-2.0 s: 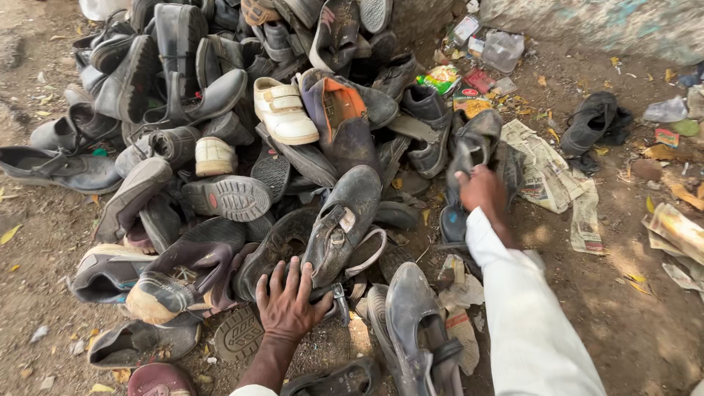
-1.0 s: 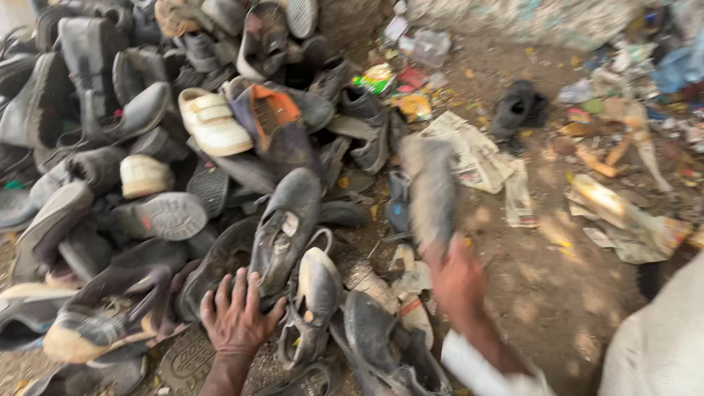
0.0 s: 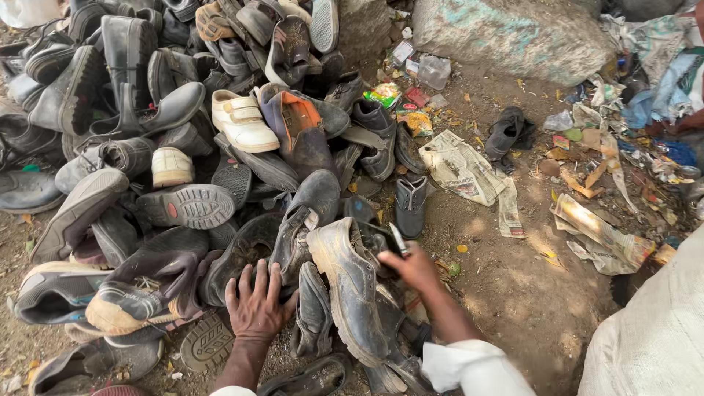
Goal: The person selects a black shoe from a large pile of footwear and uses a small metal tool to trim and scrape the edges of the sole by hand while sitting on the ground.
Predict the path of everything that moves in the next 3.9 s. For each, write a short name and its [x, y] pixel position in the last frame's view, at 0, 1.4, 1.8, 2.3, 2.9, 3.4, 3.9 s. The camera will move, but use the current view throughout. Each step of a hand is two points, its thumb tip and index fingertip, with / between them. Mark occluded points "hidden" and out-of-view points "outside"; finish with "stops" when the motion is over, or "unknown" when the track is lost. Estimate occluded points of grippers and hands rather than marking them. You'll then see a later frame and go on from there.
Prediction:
small black strap shoe: [308, 377] [308, 377] [308, 377] [308, 377] [308, 377] [303, 361] [321, 334]
small knife: [399, 240] [533, 241] hidden hidden hidden [328, 310] hidden
dusty black shoe with thick tan sole: [350, 288] [350, 288] [350, 288] [350, 288] [350, 288] [350, 288] [349, 235]
black lace-up shoe: [505, 132] [483, 227] [496, 227] [489, 208] [425, 226] stops
black strap shoe with blue mark: [368, 225] [379, 240] stops
left hand: [299, 292]/[274, 262] [279, 298]/[270, 270] [283, 291]/[271, 264] [286, 294]/[274, 265] [287, 315]/[279, 286] outside/[282, 355] [313, 362]/[295, 330]
right hand: [385, 256]/[399, 254] [520, 251]/[518, 257] [520, 235]/[525, 236] [506, 214]/[502, 204] [399, 350]/[393, 348] [319, 344]/[347, 322] [337, 296]/[359, 275]

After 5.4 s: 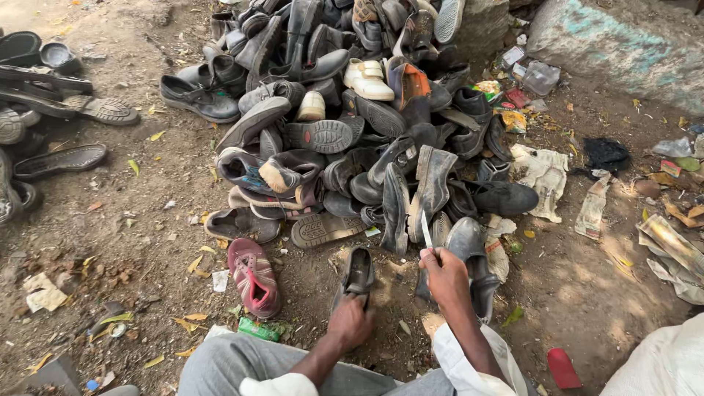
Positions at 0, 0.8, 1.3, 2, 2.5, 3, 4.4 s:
small black strap shoe: [355, 280] [347, 268] [344, 269] [348, 269] [355, 273] [353, 273] [350, 267]
small knife: [427, 234] [394, 260] [368, 275] [362, 286] [369, 293] stops
left hand: [367, 310]/[363, 306] [351, 289]/[352, 271] [349, 281]/[344, 283] [348, 275]/[349, 281] [355, 286]/[351, 290] [350, 290]/[355, 287] [354, 275]/[354, 274]
right hand: [423, 250]/[422, 263] [405, 277]/[405, 280] [375, 281]/[382, 284] [370, 295]/[373, 298] [371, 308]/[376, 310] [368, 313]/[374, 315] [364, 306]/[369, 306]

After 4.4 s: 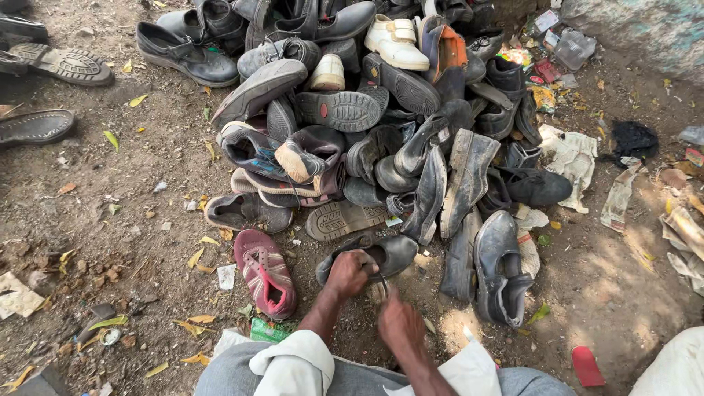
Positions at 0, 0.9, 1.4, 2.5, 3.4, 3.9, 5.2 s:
small knife: [384, 285] [369, 285] [368, 283] hidden [369, 302] [368, 298] [357, 289]
left hand: [375, 267]/[375, 265] [374, 260]/[374, 257] [374, 259]/[374, 255] [367, 275]/[365, 275] [353, 265]/[346, 263] [328, 241]/[326, 241] [359, 272]/[350, 267]
right hand: [385, 299]/[389, 298] [366, 297]/[367, 300] [365, 291]/[360, 296] [360, 294]/[353, 295] [368, 313]/[365, 307] [362, 306]/[359, 306] [352, 297]/[351, 299]

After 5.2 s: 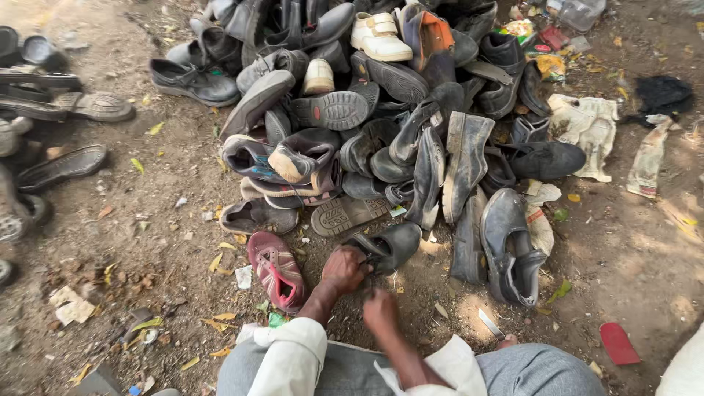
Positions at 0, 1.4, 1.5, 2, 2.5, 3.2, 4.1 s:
small black strap shoe: [381, 251] [391, 262] [383, 259] [387, 253] [395, 250] [398, 258] [343, 255]
small knife: [372, 286] hidden hidden hidden [422, 317] hidden [405, 271]
left hand: [370, 269]/[361, 265] [374, 303]/[369, 298] [364, 308]/[363, 305] [415, 299]/[410, 298] [428, 289]/[419, 293] [433, 299]/[427, 300] [395, 267]/[388, 264]
right hand: [367, 295]/[368, 297] [374, 315]/[368, 319] [374, 317]/[368, 323] [414, 308]/[420, 311] [425, 327]/[423, 335] [421, 329]/[419, 338] [407, 278]/[407, 284]

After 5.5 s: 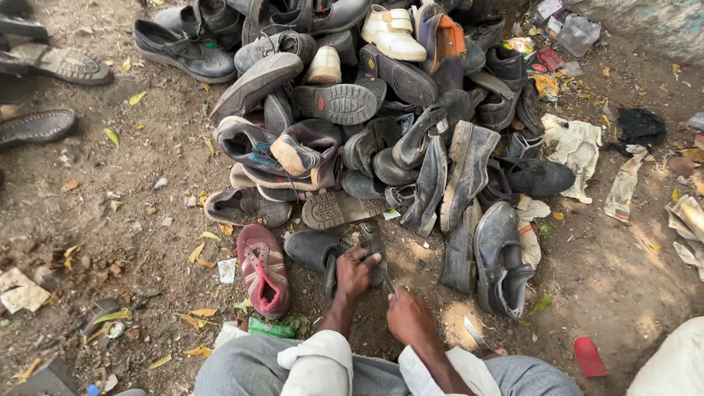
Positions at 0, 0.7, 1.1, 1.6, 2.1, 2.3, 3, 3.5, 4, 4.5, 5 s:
small black strap shoe: [330, 255] [332, 258] [332, 257] [331, 256] [334, 260] [332, 258] [340, 256] [347, 276] [356, 270] [368, 264] [363, 263]
small knife: [389, 285] [392, 280] [391, 282] [391, 285] [388, 285] [383, 277] [377, 274] [385, 265] [390, 272] [382, 282] [380, 286]
left hand: [379, 258]/[374, 258] [377, 253]/[370, 258] [380, 256]/[365, 263] [375, 251]/[375, 254] [373, 248]/[370, 253] [370, 245]/[367, 251] [368, 274]/[364, 271] [385, 268]/[378, 265] [393, 258]/[385, 254] [389, 245]/[380, 244] [391, 244]/[384, 240]
right hand: [393, 295]/[396, 300] [393, 294]/[396, 302] [391, 292]/[394, 299] [390, 295]/[392, 301] [385, 292]/[387, 300] [380, 281]/[381, 287] [380, 286]/[379, 287] [390, 276]/[387, 281] [390, 274]/[390, 276] [383, 289]/[384, 297] [380, 292]/[379, 297]

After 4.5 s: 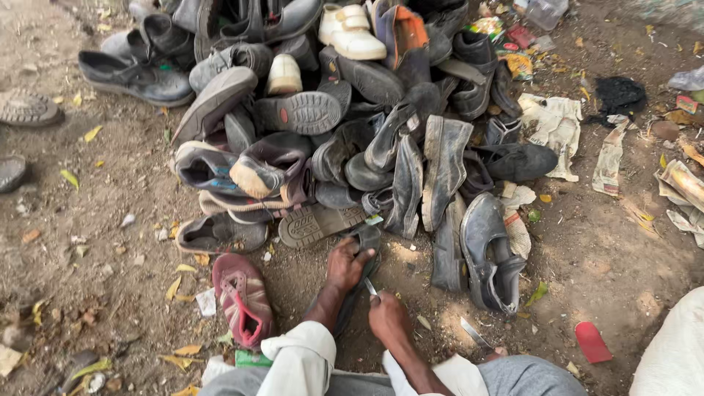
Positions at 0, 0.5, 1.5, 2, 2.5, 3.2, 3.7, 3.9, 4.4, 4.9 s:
small black strap shoe: [352, 273] [347, 273] [349, 275] [357, 272] [359, 259] [358, 251] [362, 253] [362, 253] [369, 258] [372, 276]
small knife: [371, 288] [369, 293] [358, 320] [360, 306] [361, 292] [361, 316] [360, 324] hidden hidden hidden
left hand: [372, 252]/[363, 251] [373, 250]/[366, 246] [370, 245]/[362, 247] [349, 316]/[337, 292] [354, 290]/[350, 281] [355, 281]/[352, 280] [359, 271]/[352, 278] [360, 265]/[358, 266] [377, 273]/[380, 271] [360, 313]/[360, 300]
right hand: [372, 296]/[374, 304] [369, 300]/[369, 305] [363, 333]/[366, 342] [364, 313]/[362, 309] [362, 295]/[364, 295] [364, 321]/[364, 330] [362, 338]/[364, 343] [356, 324]/[352, 336] [362, 331]/[355, 339] [363, 333]/[358, 345]

